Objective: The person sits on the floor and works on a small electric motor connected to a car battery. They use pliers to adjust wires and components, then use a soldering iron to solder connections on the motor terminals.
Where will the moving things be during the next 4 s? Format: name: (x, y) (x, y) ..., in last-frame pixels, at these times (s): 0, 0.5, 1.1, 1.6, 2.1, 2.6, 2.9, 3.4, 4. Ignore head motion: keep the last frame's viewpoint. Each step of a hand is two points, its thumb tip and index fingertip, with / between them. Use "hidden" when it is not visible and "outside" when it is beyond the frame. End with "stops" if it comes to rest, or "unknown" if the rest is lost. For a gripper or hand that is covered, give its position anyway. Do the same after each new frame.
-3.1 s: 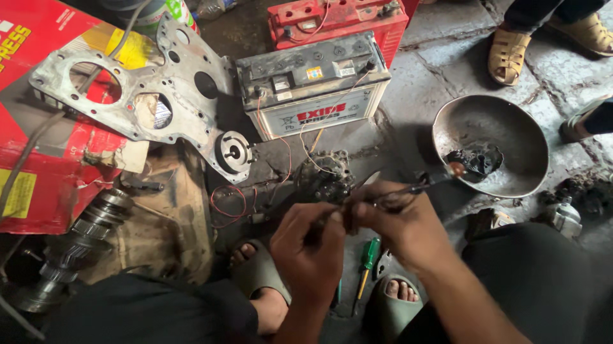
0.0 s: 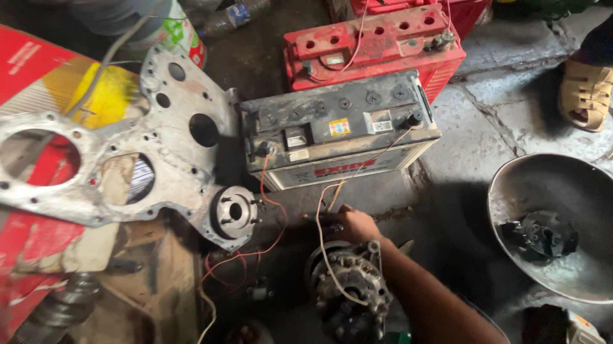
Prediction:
test lamp with orange bulb and black holder: (328, 222) (335, 224) (410, 175) (366, 262) (351, 260) (354, 258) (414, 215) (584, 277) (544, 268)
thin red and white battery lead wire: (239, 255) (201, 278) (215, 327) (246, 269) (267, 295) (276, 283) (277, 288) (235, 327) (242, 322)
left hand: (120, 313)/(115, 305) (125, 313)/(120, 302) (154, 284)/(157, 278) (275, 249)/(274, 244) (253, 230)/(251, 219) (258, 222)/(252, 211) (275, 230)/(271, 222) (381, 313)/(387, 294) (393, 333)/(394, 316)
right hand: (328, 238)/(325, 218) (339, 222)/(338, 214) (413, 196)/(422, 179) (394, 282)/(394, 255) (382, 284)/(378, 258) (382, 293)/(381, 260) (419, 255)/(416, 231) (468, 302)/(460, 284) (440, 307)/(432, 290)

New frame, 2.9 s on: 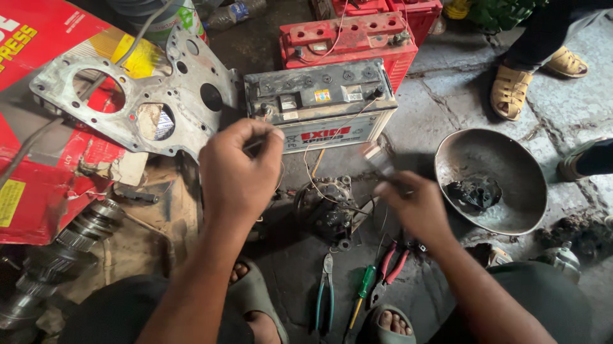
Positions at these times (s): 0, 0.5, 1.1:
test lamp with orange bulb and black holder: (380, 162) (482, 176) (459, 172)
thin red and white battery lead wire: (281, 178) (247, 217) (250, 218)
left hand: (282, 132)/(278, 133) (352, 205)/(357, 197) (361, 223)/(362, 217)
right hand: (383, 191)/(382, 176) (413, 205)/(408, 194) (394, 209)/(389, 199)

